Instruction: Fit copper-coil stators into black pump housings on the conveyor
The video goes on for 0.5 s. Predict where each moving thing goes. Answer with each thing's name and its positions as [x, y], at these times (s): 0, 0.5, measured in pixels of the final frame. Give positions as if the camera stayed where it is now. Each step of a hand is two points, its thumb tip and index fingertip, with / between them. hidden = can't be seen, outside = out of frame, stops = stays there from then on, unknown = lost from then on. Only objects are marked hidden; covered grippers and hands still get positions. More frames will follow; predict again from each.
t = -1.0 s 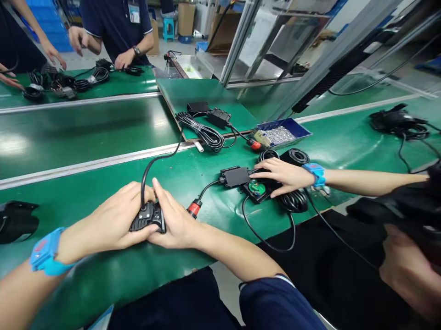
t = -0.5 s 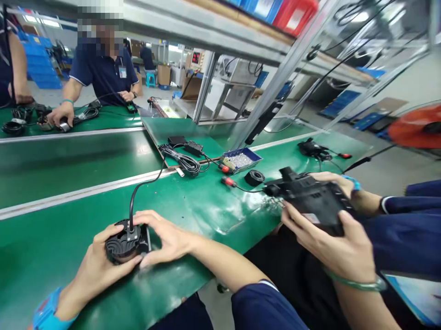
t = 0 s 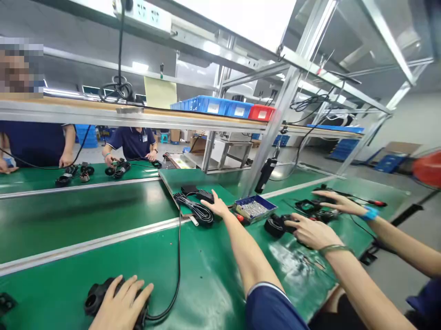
left hand: [138, 319]/[150, 285] outside/[150, 288]
right hand: [201, 201]/[213, 190] [200, 218]/[206, 200]

